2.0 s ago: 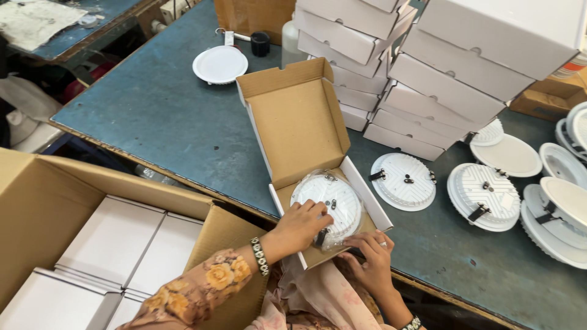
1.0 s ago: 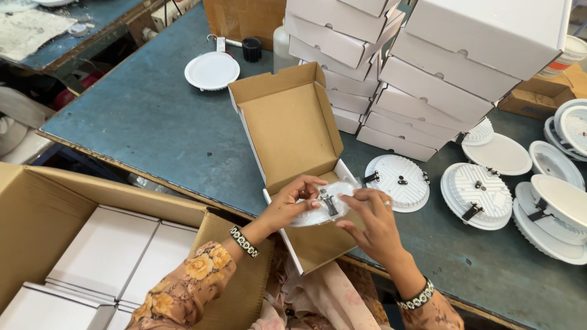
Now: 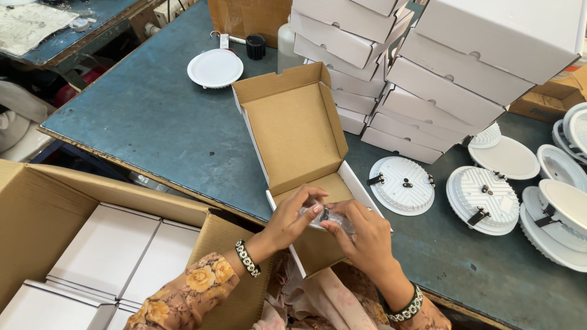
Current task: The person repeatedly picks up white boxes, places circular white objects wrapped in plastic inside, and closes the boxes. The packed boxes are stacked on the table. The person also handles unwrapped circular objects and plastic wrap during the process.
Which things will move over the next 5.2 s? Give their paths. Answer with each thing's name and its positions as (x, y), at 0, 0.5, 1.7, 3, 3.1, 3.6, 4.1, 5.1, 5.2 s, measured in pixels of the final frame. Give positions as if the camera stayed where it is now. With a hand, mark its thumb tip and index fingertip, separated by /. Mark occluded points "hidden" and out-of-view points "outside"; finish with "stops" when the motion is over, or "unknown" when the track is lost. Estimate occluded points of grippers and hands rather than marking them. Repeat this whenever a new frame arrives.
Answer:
round white LED light: (331, 220) (330, 223) (326, 213) (339, 216) (343, 220) (357, 225) (348, 219) (353, 217) (344, 221)
clear plastic bag: (331, 218) (328, 217) (323, 203) (345, 199) (348, 205) (361, 216) (356, 210) (354, 209) (353, 217)
left hand: (319, 207)/(324, 197) (329, 215)/(320, 206) (307, 182)/(296, 197) (318, 187)/(306, 161) (338, 222)/(326, 176) (353, 253)/(347, 244) (346, 259)/(338, 190) (319, 221)/(326, 197) (320, 224)/(330, 201)
right hand: (323, 222)/(335, 212) (333, 198)/(336, 197) (360, 194)/(357, 198) (395, 193)/(391, 194) (392, 195)/(388, 195) (388, 202)/(388, 202) (404, 198)/(403, 198) (402, 231)/(397, 222) (383, 235)/(375, 225)

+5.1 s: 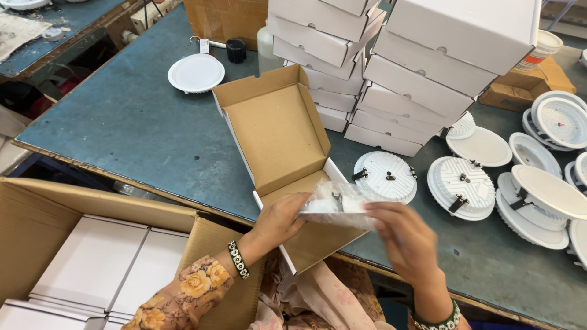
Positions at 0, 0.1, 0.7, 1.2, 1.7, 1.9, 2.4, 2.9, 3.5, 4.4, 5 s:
white cardboard box with hinged lid: (292, 175) (292, 175) (292, 175) (292, 175) (292, 175) (292, 175) (292, 175) (292, 175) (288, 178) (318, 208) (318, 209)
round white LED light: (336, 209) (327, 214) (330, 228) (372, 222) (503, 214) (534, 195) (484, 151) (479, 149) stops
clear plastic bag: (338, 204) (338, 213) (342, 223) (361, 215) (321, 176) (320, 172) (337, 215) (328, 197) (303, 195) hidden hidden
left hand: (305, 219)/(311, 194) (307, 222)/(315, 199) (306, 230)/(321, 212) (299, 215)/(310, 206) (279, 192)/(286, 174) (281, 199)/(294, 188) (287, 227)/(303, 220) (286, 214)/(297, 204) (238, 155)/(219, 139) (266, 199)/(275, 178) (271, 264)/(276, 232)
right hand: (383, 221)/(379, 213) (366, 227)/(358, 218) (342, 241)/(339, 221) (397, 240)/(395, 217) (534, 235)/(532, 224) (552, 211)/(570, 207) (517, 156)/(516, 156) (334, 249)/(352, 201) (299, 244)/(306, 219) (313, 259)/(321, 243) (362, 265)/(376, 242)

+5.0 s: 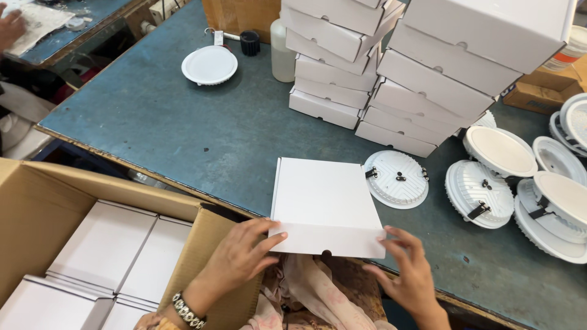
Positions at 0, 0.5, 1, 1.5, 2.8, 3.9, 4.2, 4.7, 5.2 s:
white cardboard box with hinged lid: (325, 207) (318, 205) (318, 207) (319, 203) (445, 85) hidden hidden hidden hidden
white cardboard box with hinged lid: (51, 306) (51, 306) (51, 306) (51, 306) (51, 306) outside outside outside outside
left hand: (276, 260)/(281, 228) (274, 257)/(274, 236) (267, 244)/(266, 240) (272, 247)/(261, 212) (271, 255)/(259, 213) (98, 292)/(88, 284) (107, 288)/(98, 279) (50, 323)/(22, 323) (86, 299)/(80, 290)
right hand: (368, 266)/(383, 243) (356, 265)/(361, 254) (369, 250)/(364, 245) (357, 257)/(369, 222) (449, 186)/(499, 191) (341, 216)/(340, 210) (341, 214)/(341, 210) (350, 226)/(349, 221) (340, 224)/(341, 221)

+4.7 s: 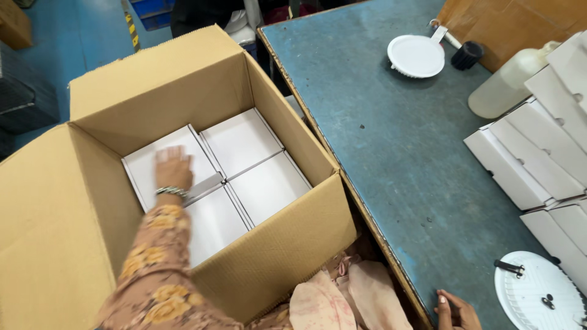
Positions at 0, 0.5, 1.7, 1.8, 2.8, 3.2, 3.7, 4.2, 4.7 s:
white cardboard box with hinged lid: (170, 169) (154, 177) (164, 159) (180, 150) (450, 260) (450, 277) (460, 262) (432, 222) (433, 221)
left hand: (192, 174)/(181, 163) (214, 176)/(215, 166) (139, 140)/(82, 127) (148, 137)/(86, 116) (392, 267)/(425, 281) (369, 273)/(401, 265) (475, 202)/(495, 197) (432, 126)/(434, 121) (456, 216)/(464, 203)
right hand: (441, 294)/(441, 288) (434, 284)/(434, 282) (433, 288)/(435, 285) (431, 291)/(433, 287) outside/(485, 318) outside/(483, 317) (463, 326)/(475, 312) (463, 322)/(461, 311) (464, 322)/(463, 311)

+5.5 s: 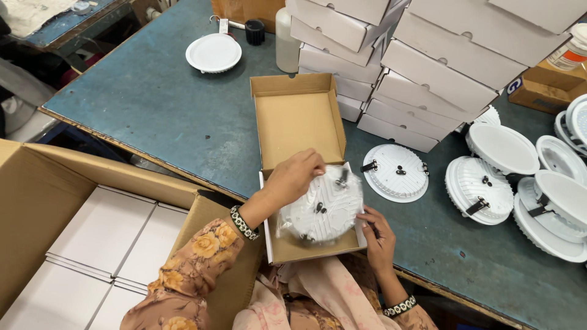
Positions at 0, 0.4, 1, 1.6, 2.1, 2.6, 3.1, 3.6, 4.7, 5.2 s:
round white LED light: (322, 205) (331, 190) (324, 193) (326, 206) (323, 207) (308, 190) (306, 190) (301, 186) (326, 184) (326, 197)
clear plastic bag: (321, 204) (331, 188) (324, 188) (328, 205) (324, 204) (311, 187) (311, 177) (318, 169) (331, 188) (335, 196)
left hand: (320, 173)/(319, 171) (330, 173)/(333, 166) (312, 207)/(329, 179) (325, 221)/(330, 158) (325, 210)/(324, 184) (319, 183)/(298, 181) (277, 136)/(274, 158) (280, 140)/(283, 145) (303, 203)/(313, 169) (299, 206)/(312, 181)
right hand: (366, 225)/(361, 218) (352, 219)/(353, 204) (339, 199)/(337, 177) (322, 222)/(325, 193) (333, 185)/(335, 193) (318, 191)/(322, 178) (361, 179)/(350, 186) (365, 178)/(378, 163) (345, 203)/(340, 185) (341, 205)/(340, 183)

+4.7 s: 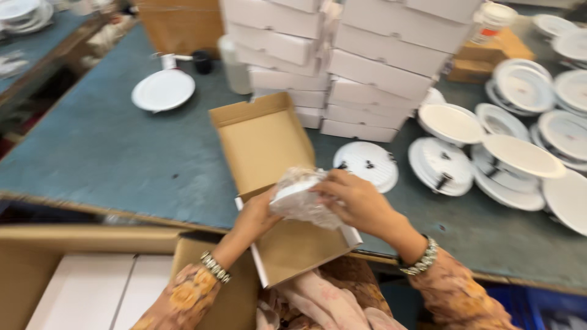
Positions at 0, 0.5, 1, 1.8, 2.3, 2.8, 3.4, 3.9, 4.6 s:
white cardboard box with hinged lid: (278, 188) (278, 188) (278, 188) (278, 188) (278, 188) (278, 188) (278, 188) (267, 201) (293, 196)
round white LED light: (298, 195) (301, 207) (407, 190) (513, 140) (496, 117) stops
clear plastic bag: (304, 197) (309, 204) (361, 201) (303, 245) (304, 231) (297, 224) (288, 211) (273, 245) (296, 215)
left hand: (281, 218)/(283, 183) (279, 222)/(285, 194) (277, 206)/(283, 200) (271, 208)/(274, 199) (265, 199)/(269, 184) (237, 180)/(228, 164) (213, 166)/(221, 163) (224, 206)/(226, 193) (245, 214)/(230, 173)
right hand: (320, 209)/(311, 194) (319, 210)/(311, 190) (440, 197)/(438, 179) (495, 158)/(507, 143) (373, 235)/(377, 199) (306, 243)/(309, 233) (295, 222)/(294, 213) (292, 278)/(278, 256) (323, 215)/(304, 199)

